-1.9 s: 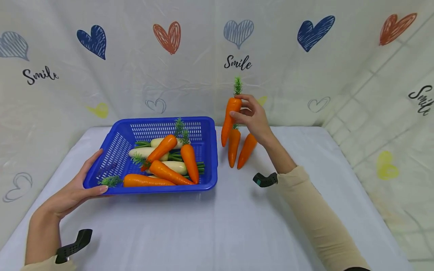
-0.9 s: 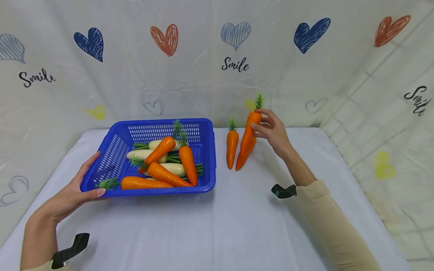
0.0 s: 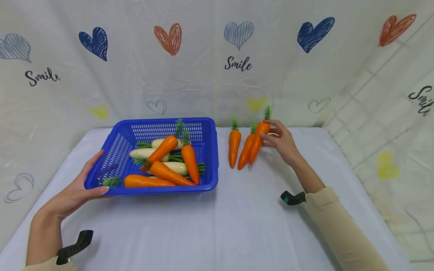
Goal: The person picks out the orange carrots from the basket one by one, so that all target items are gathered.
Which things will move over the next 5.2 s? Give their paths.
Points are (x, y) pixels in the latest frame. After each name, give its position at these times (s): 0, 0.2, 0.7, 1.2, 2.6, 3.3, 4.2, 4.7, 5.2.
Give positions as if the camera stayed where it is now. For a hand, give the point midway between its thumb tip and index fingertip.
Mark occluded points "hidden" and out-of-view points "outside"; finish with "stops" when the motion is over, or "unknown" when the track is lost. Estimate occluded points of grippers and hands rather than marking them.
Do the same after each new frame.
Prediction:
right hand: (268, 128) (267, 129) (268, 134) (268, 137) (268, 135) (255, 130) (236, 131) (222, 131) (210, 132)

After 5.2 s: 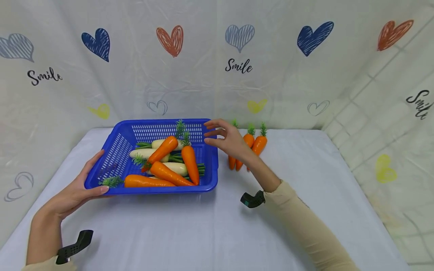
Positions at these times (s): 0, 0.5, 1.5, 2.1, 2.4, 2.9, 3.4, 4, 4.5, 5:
orange carrot with green top: (191, 163) (191, 163) (191, 163) (190, 163) (187, 162) (186, 166) (184, 169) (182, 164) (182, 159) (190, 145)
right hand: (211, 133) (202, 134) (191, 147) (189, 151) (188, 153) (183, 160) (179, 165) (179, 158) (179, 149) (190, 134)

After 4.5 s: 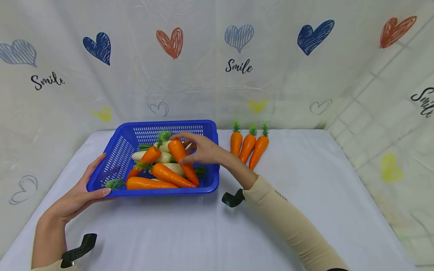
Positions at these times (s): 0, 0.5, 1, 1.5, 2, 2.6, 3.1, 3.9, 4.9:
orange carrot with green top: (183, 160) (190, 147) (197, 141) (205, 138) (213, 134) (224, 134) (234, 137) (246, 141) (261, 144)
right hand: (180, 151) (191, 135) (200, 129) (209, 125) (219, 121) (230, 121) (241, 123) (254, 128) (269, 132)

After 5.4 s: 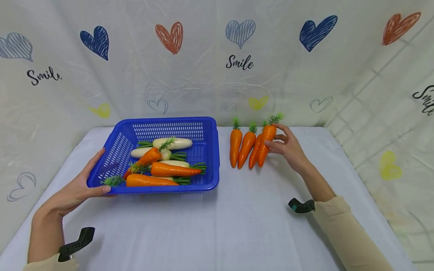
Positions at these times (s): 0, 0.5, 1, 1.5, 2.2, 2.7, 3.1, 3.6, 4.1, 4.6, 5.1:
orange carrot with green top: (267, 143) (268, 145) (269, 148) (270, 150) (268, 153) stops
right hand: (275, 132) (277, 135) (279, 138) (280, 140) (280, 141) (281, 137) (274, 134) (263, 132) (250, 135) (240, 137) (228, 140)

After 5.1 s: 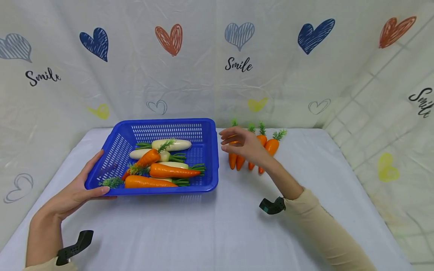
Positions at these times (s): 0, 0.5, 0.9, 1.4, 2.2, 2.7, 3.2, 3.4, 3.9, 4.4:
right hand: (227, 141) (219, 145) (211, 147) (202, 152) (191, 153) (185, 160) (180, 165) (180, 167) (180, 174) (180, 180)

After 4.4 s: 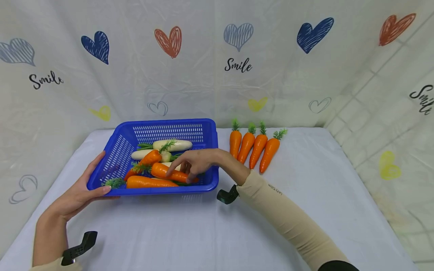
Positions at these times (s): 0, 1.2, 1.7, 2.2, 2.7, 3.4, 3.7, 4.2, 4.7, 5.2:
orange carrot with green top: (172, 174) (173, 148) (181, 138) (192, 134) (201, 131) (216, 128) (224, 127) (234, 127) (244, 130) (251, 132)
right hand: (181, 180) (179, 158) (186, 147) (195, 141) (204, 137) (220, 133) (228, 133) (238, 132) (248, 135) (255, 137)

